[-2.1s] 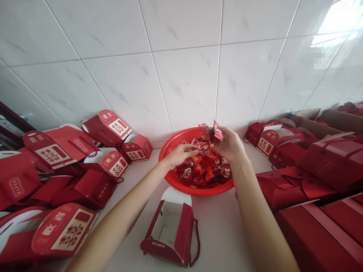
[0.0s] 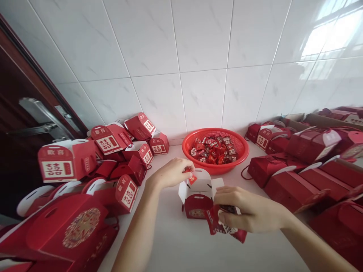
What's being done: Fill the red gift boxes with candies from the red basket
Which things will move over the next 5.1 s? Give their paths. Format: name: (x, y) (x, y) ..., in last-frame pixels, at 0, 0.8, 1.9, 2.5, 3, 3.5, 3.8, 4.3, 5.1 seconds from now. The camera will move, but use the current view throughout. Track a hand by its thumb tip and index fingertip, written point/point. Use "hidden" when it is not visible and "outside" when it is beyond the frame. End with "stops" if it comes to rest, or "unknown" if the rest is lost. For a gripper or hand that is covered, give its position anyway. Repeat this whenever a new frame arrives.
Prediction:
red gift box with round emblem and cord handles: (198, 199) (197, 201) (202, 196) (203, 198) (203, 198) (203, 198) (204, 198) stops
handful of wrapped candies: (227, 221) (213, 177) (205, 177) (208, 175) (204, 187) (204, 192) (204, 194) stops
left hand: (191, 174)/(193, 177) (200, 203)/(205, 176) (198, 185)/(193, 186) (199, 200)/(195, 190) (195, 206)/(204, 173) (196, 205)/(204, 171) (195, 207)/(206, 175) (202, 212)/(214, 183) (200, 209)/(207, 167)
right hand: (219, 215)/(230, 221) (212, 166)/(213, 168) (202, 167)/(208, 173) (202, 167)/(210, 170) (201, 185)/(204, 178) (199, 184)/(201, 178) (206, 186)/(202, 187) (200, 204)/(200, 206) (216, 186)/(200, 185)

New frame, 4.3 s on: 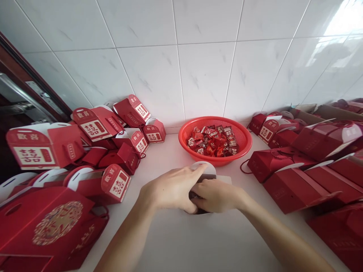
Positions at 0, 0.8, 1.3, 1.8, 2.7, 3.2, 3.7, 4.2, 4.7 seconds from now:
red gift box with round emblem and cord handles: (200, 195) (201, 193) (200, 185) (197, 179) (198, 181) (207, 187) (218, 188) (216, 188) (216, 186)
handful of wrapped candies: (200, 188) (201, 189) (203, 179) (195, 178) (195, 183) (211, 183) (211, 183) (211, 183) hidden
left hand: (195, 211)/(211, 179) (193, 206)/(204, 160) (193, 195)/(205, 158) (183, 177)/(200, 150) unknown
right hand: (194, 200)/(193, 202) (213, 183)/(195, 180) (213, 180)/(206, 173) (200, 173)/(193, 163) (200, 182)/(193, 186) (223, 185)/(219, 174) (228, 183)/(234, 162) (225, 187)/(226, 171) (225, 186)/(218, 173)

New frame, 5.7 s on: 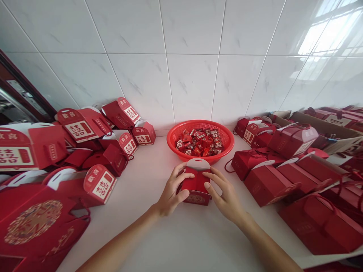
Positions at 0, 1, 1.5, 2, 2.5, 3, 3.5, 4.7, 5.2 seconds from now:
red gift box with round emblem and cord handles: (196, 186) (195, 187) (193, 190) (193, 190) (195, 193) (197, 194) (197, 193) (196, 195) (185, 194)
left hand: (189, 191)/(196, 177) (194, 184)/(193, 174) (192, 177)/(179, 181) (192, 178)/(186, 179) (194, 181)/(189, 181) (191, 178)/(189, 175) (190, 186)/(192, 180) (178, 168)/(184, 164) (171, 182)/(184, 153)
right hand: (206, 183)/(201, 174) (205, 187)/(201, 179) (208, 178)/(206, 168) (208, 177)/(207, 186) (206, 180)/(214, 189) (202, 181)/(216, 190) (203, 182)/(216, 190) (217, 164)/(222, 171) (184, 174)/(188, 173)

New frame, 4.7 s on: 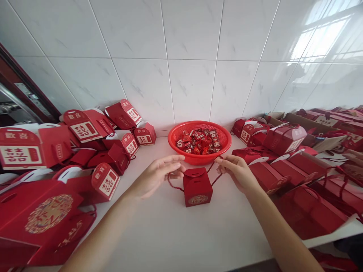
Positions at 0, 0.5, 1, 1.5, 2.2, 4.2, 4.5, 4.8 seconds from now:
red gift box with round emblem and cord handles: (197, 187) (189, 185) (188, 185) (195, 190) (202, 181) hidden (326, 137) (323, 137)
left hand: (181, 163)/(186, 160) (177, 172)/(186, 150) (184, 180)/(185, 148) (196, 184)/(193, 156) (200, 184)/(196, 164) (198, 195)/(202, 199) stops
right hand: (216, 159)/(220, 166) (187, 167)/(191, 167) (187, 165)/(194, 166) (190, 170)/(194, 167) (204, 165)/(205, 171) unknown

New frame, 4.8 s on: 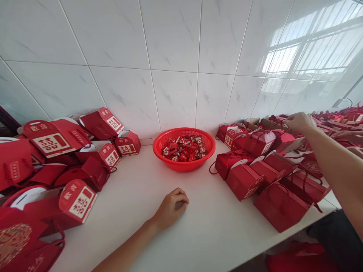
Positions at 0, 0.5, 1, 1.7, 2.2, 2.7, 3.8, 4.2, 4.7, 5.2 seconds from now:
red gift box with round gold emblem: (11, 240) (11, 240) (11, 240) (11, 240) (109, 217) (143, 209) (171, 195) (168, 195) stops

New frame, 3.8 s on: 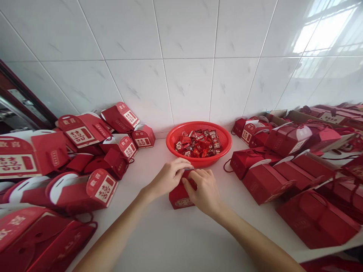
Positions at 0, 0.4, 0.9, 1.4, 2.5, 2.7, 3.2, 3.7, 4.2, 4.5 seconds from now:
red gift box with round gold emblem: (184, 191) (181, 191) (180, 191) (181, 191) (182, 188) (184, 183) stops
left hand: (184, 169)/(194, 170) (182, 178)/(188, 164) (179, 179)/(187, 162) (181, 177)/(188, 166) (166, 198)/(181, 163) (173, 184)/(179, 159) (167, 190)/(177, 158) (178, 176)/(179, 157) (182, 197)/(177, 161) (182, 190)/(181, 162)
right hand: (185, 179)/(188, 184) (179, 188)/(190, 203) (180, 198)/(182, 201) (183, 189)/(188, 190) (190, 187)/(199, 181) (194, 181)/(204, 178) (193, 176)/(205, 173) (194, 173)/(204, 173) (192, 202)/(195, 189) (196, 174)/(201, 179)

